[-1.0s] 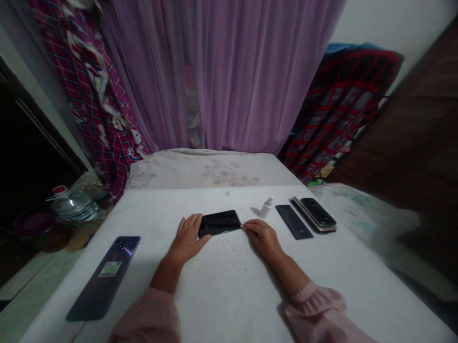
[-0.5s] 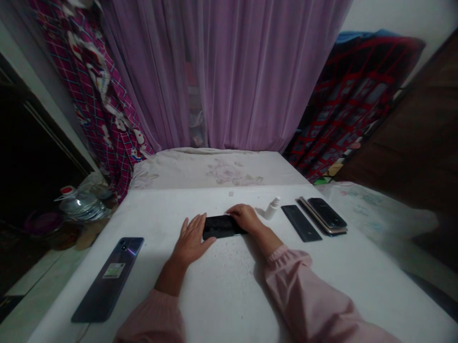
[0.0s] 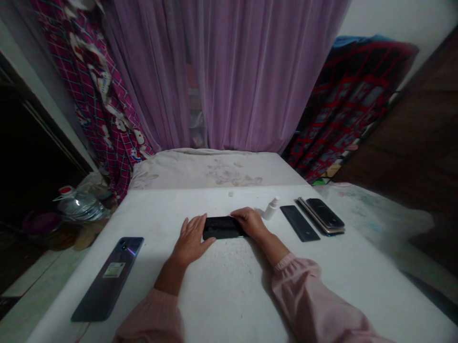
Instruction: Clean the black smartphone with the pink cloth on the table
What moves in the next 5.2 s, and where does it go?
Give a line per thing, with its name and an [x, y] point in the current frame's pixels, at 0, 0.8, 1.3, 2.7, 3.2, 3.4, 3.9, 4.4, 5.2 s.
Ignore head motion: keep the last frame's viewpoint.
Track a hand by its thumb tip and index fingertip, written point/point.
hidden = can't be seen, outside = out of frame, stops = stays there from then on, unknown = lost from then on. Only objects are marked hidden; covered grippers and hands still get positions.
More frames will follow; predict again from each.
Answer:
small pink cloth: [231, 215] [233, 215] [228, 231] [231, 233] [235, 225] [235, 220] [238, 219] [219, 216] [231, 225]
right hand: [235, 217]/[229, 216] [237, 216]/[231, 216] [235, 235]/[226, 234] [239, 234]/[230, 234] [243, 227]/[234, 225] [241, 224]/[233, 222] [244, 223]/[236, 220] [226, 217]/[217, 217] [240, 228]/[229, 227]

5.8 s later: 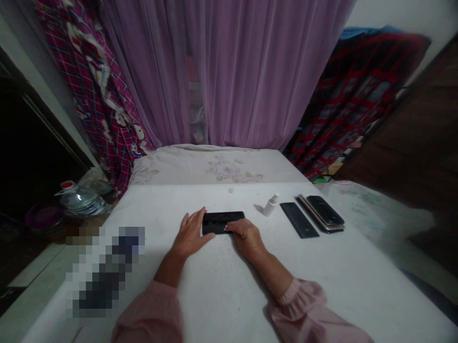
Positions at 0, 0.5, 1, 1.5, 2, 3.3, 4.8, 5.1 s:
small pink cloth: [226, 228] [237, 227] [233, 209] [233, 230] [222, 203] [228, 211] [236, 206] [245, 216]
left hand: [211, 233]/[207, 208] [209, 233]/[206, 209] [209, 231]/[206, 209] [214, 225]/[209, 217] [228, 242]/[213, 217] [224, 245]/[216, 221] [217, 237]/[209, 219] [217, 238]/[208, 219]
right hand: [234, 229]/[224, 230] [244, 226]/[236, 230] [239, 212]/[229, 211] [242, 235]/[232, 234] [228, 206]/[219, 205] [235, 213]/[226, 213] [241, 206]/[235, 205] [251, 219]/[244, 216]

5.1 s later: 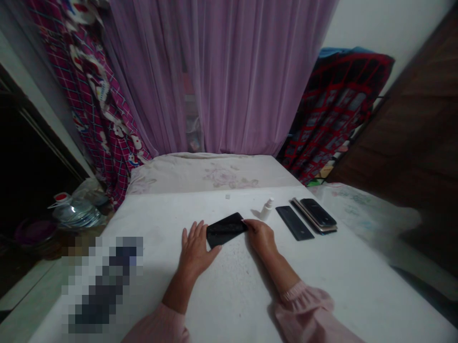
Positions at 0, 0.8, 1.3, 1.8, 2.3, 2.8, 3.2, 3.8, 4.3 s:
small pink cloth: [243, 221] [217, 221] [236, 216] [241, 223] [235, 226] [235, 234] [235, 247] [236, 246] [237, 221]
left hand: [216, 244]/[206, 225] [215, 245]/[208, 225] [215, 246]/[210, 225] [213, 245]/[212, 224] [225, 245]/[225, 230] [225, 249]/[228, 235] [224, 248]/[227, 234] [224, 249]/[226, 233] [211, 239]/[209, 227]
right hand: [248, 224]/[242, 221] [224, 221]/[217, 222] [244, 220]/[234, 218] [253, 232]/[239, 225] [247, 235]/[233, 225] [246, 241]/[231, 235] [247, 252]/[231, 249] [246, 251]/[231, 248] [251, 231]/[234, 221]

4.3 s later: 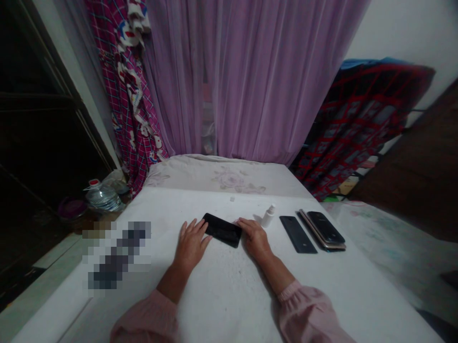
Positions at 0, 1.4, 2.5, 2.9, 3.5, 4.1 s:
small pink cloth: [237, 222] [222, 226] [219, 222] [219, 216] [222, 230] [231, 218]
left hand: [210, 235]/[210, 224] [208, 232]/[212, 227] [217, 238]/[212, 222] [212, 232]/[207, 219] [221, 246]/[213, 227] [211, 237]/[206, 223]
right hand: [249, 234]/[234, 222] [232, 233]/[218, 227] [227, 229]/[215, 223] [227, 223]/[216, 216] [232, 241]/[219, 232] [241, 229]/[230, 218]

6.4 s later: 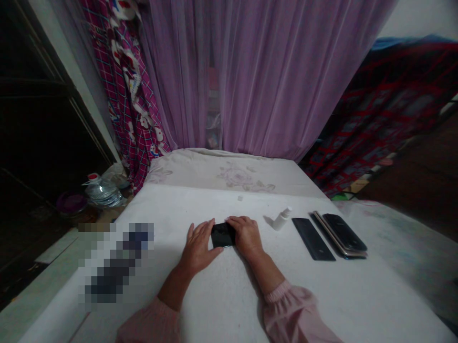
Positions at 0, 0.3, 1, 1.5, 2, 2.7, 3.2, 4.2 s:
small pink cloth: [226, 220] [242, 218] [244, 218] [243, 219] [231, 224] [237, 222] [222, 229] [240, 218]
right hand: [236, 228]/[225, 220] [251, 226]/[239, 217] [255, 227]/[243, 216] [252, 229]/[239, 219] [241, 236]/[228, 224] [247, 233]/[233, 222] [235, 242]/[219, 230] [250, 225]/[238, 217]

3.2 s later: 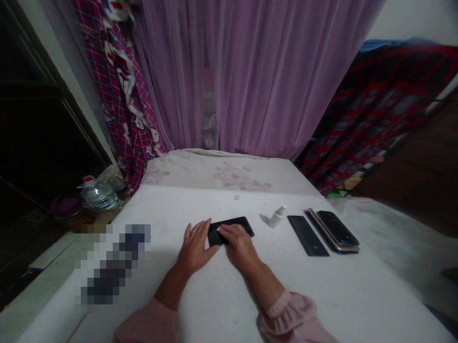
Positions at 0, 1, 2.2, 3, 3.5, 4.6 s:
small pink cloth: [218, 229] [237, 217] [243, 231] [246, 233] [237, 231] [218, 226]
right hand: [232, 240]/[216, 229] [247, 224]/[234, 216] [254, 238]/[240, 232] [255, 235]/[244, 234] [246, 236]/[234, 232] [226, 233]/[213, 227]

